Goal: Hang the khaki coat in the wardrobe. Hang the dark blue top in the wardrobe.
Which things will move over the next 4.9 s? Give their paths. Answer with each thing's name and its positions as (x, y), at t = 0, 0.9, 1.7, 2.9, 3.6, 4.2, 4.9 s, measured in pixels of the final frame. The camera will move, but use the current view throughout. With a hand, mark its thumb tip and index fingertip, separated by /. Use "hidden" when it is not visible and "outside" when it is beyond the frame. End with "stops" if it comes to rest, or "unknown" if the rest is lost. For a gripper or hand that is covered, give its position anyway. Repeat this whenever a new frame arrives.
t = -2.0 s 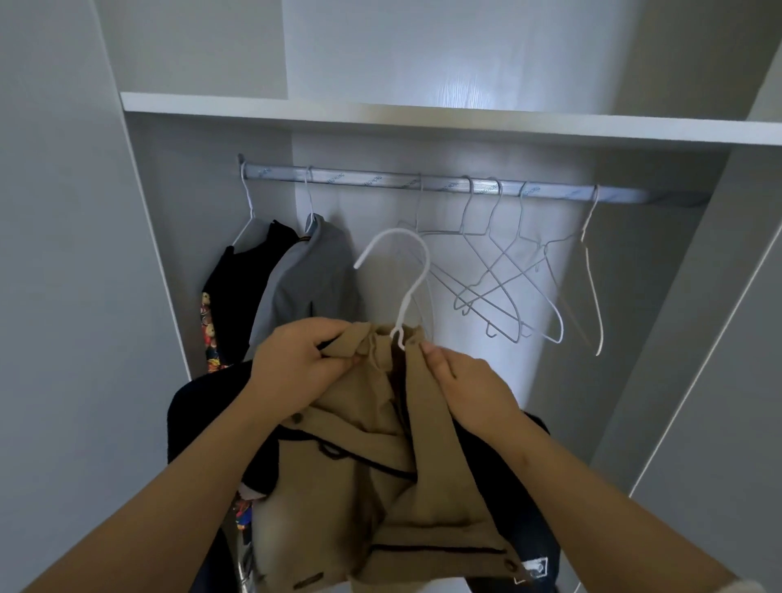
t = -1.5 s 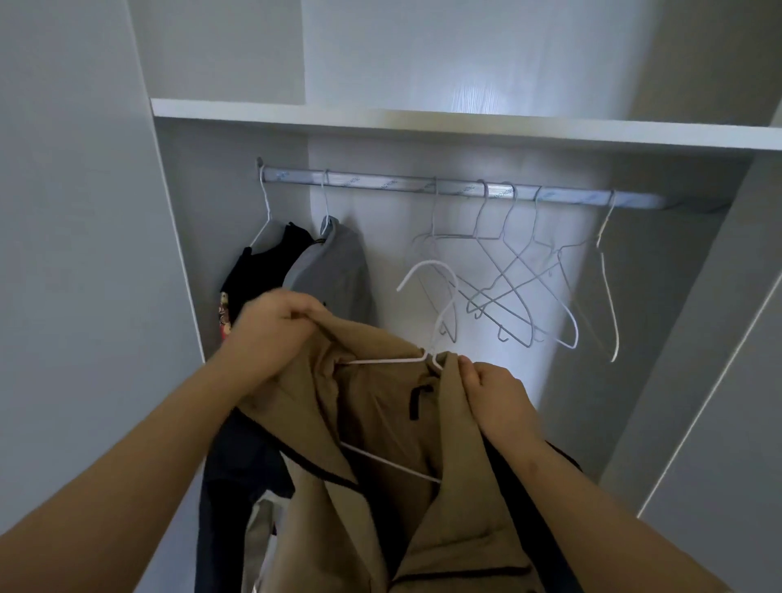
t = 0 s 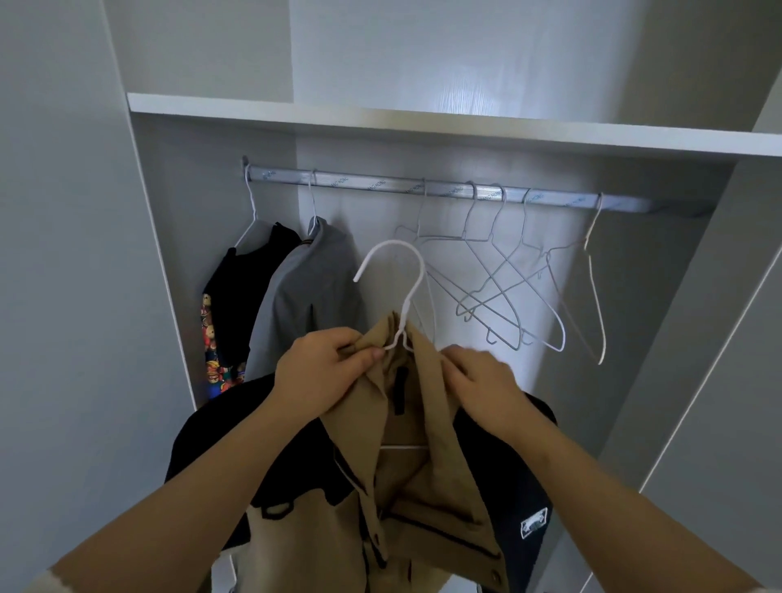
khaki coat with black sleeves: (373, 483) (428, 483) (383, 402) (331, 300) (355, 385) (355, 385) hidden
white wire hanger: (401, 335) (420, 377) (386, 280) (337, 204) (344, 214) hidden hidden
left hand: (379, 346)/(369, 358) (379, 364)/(392, 364) (327, 300)/(342, 297) (308, 259)/(315, 253) (350, 416)/(358, 412) outside unknown
right hand: (434, 353)/(431, 365) (444, 406)/(439, 427) (396, 320)/(395, 330) (344, 243)/(344, 253) (386, 430)/(382, 428) outside unknown

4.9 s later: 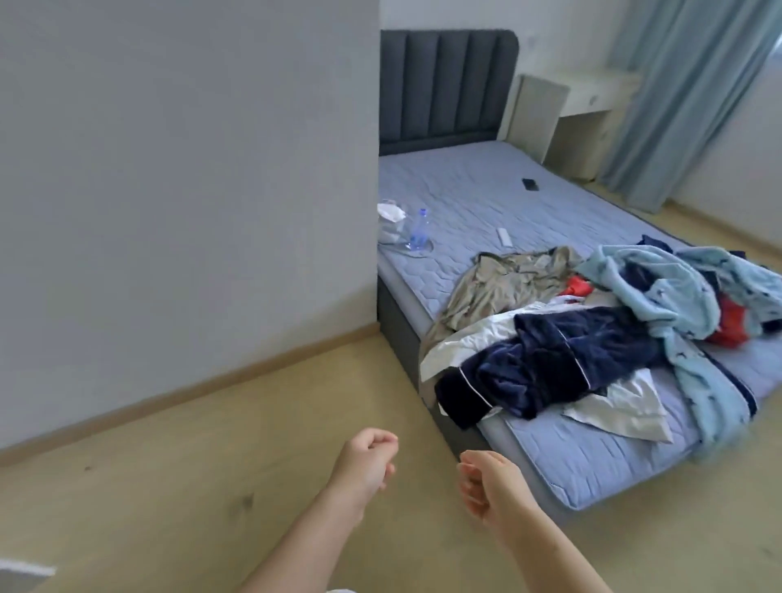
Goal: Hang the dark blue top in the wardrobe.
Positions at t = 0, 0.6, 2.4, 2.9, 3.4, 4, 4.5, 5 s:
dark blue velvet top: (550, 361) (550, 361) (587, 313) (576, 280) (546, 254) (528, 242) (514, 239) (537, 244)
left hand: (390, 441)/(397, 442) (534, 323)/(543, 323) (596, 250)/(605, 261) (602, 200)/(614, 199) (573, 130)/(583, 127) (577, 116)/(579, 103) (531, 128)/(516, 106) (582, 143)/(588, 136)
right hand: (461, 468)/(465, 465) (571, 353)/(570, 351) (635, 253)/(626, 258) (628, 173)/(603, 188) (615, 174)/(607, 173) (584, 151)/(587, 126) (607, 117)/(599, 115) (596, 120)/(586, 95)

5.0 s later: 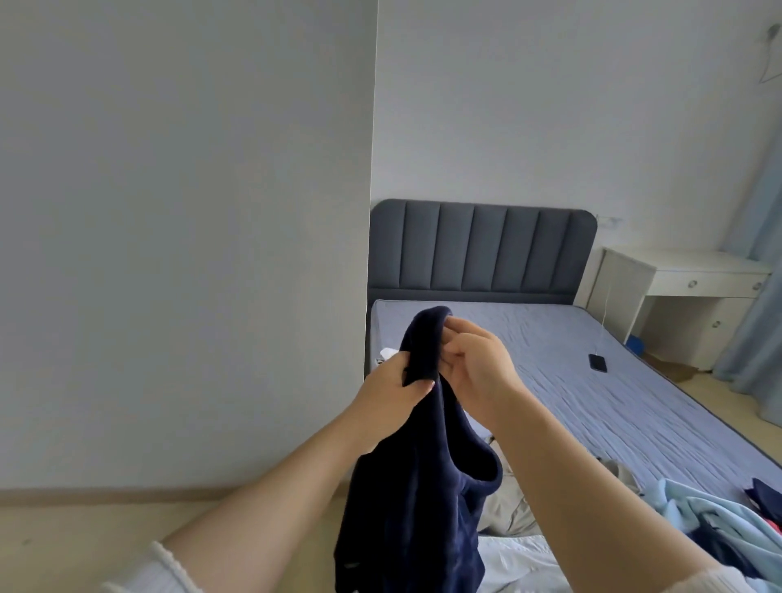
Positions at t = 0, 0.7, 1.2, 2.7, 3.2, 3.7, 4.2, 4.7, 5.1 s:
dark blue velvet top: (415, 477) (413, 466) (375, 476) hidden hidden hidden hidden hidden hidden
left hand: (430, 374)/(431, 369) (337, 363)/(346, 354) (226, 370)/(235, 362) unknown
right hand: (444, 352)/(423, 323) (462, 324)/(462, 312) (426, 331)/(430, 335) outside unknown

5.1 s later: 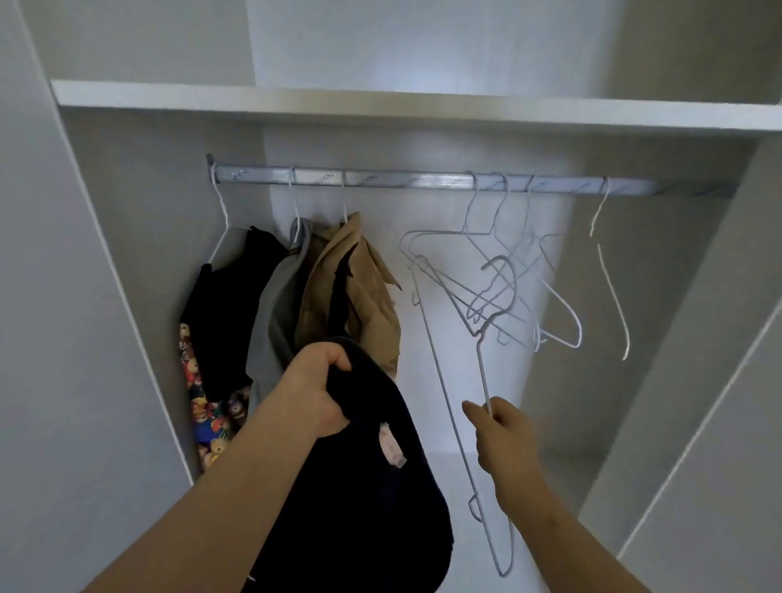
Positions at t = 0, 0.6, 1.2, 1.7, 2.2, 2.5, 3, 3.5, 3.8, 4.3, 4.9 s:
dark blue velvet top: (354, 495) outside outside outside outside outside outside outside outside outside outside
white wire hanger: (479, 336) outside outside outside (575, 577) (568, 469) (454, 331) (287, 423) (310, 475) (460, 479) (505, 471)
left hand: (354, 374)/(364, 365) (390, 570)/(396, 579) (278, 505)/(265, 505) (400, 551)/(398, 544) (466, 571)/(444, 507) (479, 521)/(456, 482) (362, 434)/(358, 453) (165, 521)/(134, 555) (191, 570)/outside (359, 548)/(342, 569) (292, 564)/(304, 505)
right hand: (465, 404)/(496, 426) (615, 546)/outside (557, 587)/outside outside (534, 543)/outside (518, 568)/outside outside (539, 550)/(534, 527) (549, 533)/(568, 553) (507, 529)/(512, 425) (550, 497)/(591, 518)

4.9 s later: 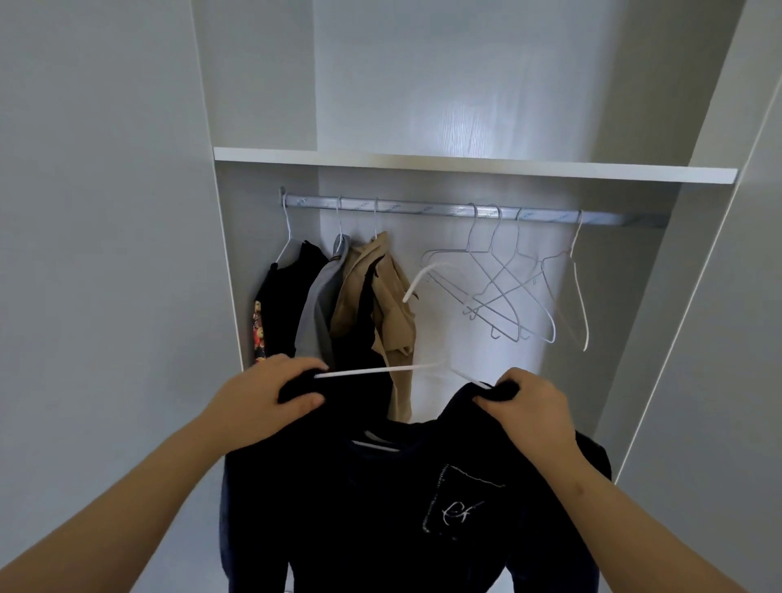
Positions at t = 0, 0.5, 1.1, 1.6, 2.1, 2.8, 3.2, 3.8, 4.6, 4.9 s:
dark blue velvet top: (397, 507) (400, 510) (385, 483) (398, 494) (451, 509) (515, 478) (458, 398) (418, 325) (397, 367) (399, 398)
white wire hanger: (442, 361) (431, 352) (424, 322) (438, 325) (509, 361) (493, 346) (450, 295) (416, 234) (405, 249) (405, 249)
left hand: (326, 395)/(333, 369) (350, 374)/(354, 360) (335, 346)/(343, 343) (350, 340)/(359, 343) (390, 369)/(395, 362) (415, 350)/(419, 348) (397, 277)/(402, 275) (386, 257)/(391, 254) (376, 294)/(379, 289) (371, 361)/(376, 354)
right hand: (474, 389)/(493, 396) (488, 395)/(483, 380) (509, 376)/(516, 341) (442, 345)/(470, 377) (513, 381)/(549, 418) (490, 369)/(484, 370) (445, 302)/(439, 303) (410, 243)/(406, 240) (408, 285)/(403, 288) (402, 368)/(394, 367)

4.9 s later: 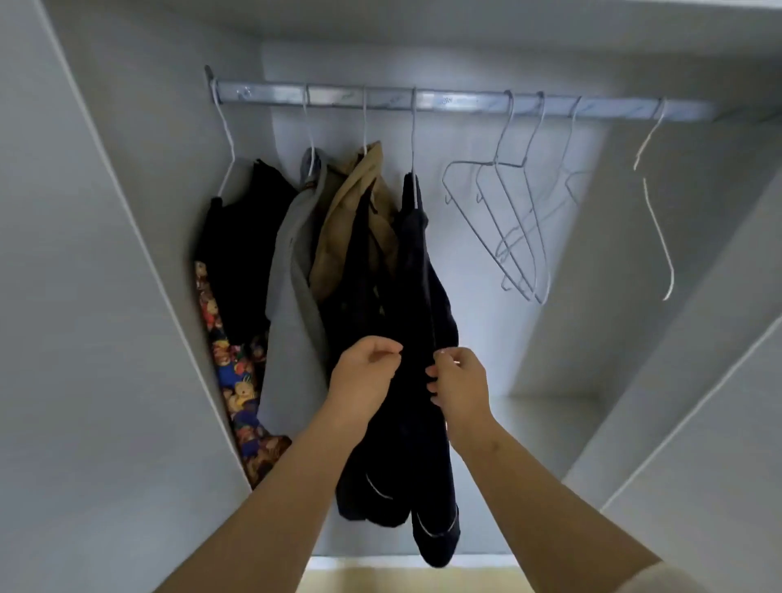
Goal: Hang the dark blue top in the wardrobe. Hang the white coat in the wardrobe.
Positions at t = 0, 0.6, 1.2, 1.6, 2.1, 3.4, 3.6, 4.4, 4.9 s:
left hand: (394, 352)/(405, 344) outside unknown
right hand: (441, 357)/(430, 358) outside unknown

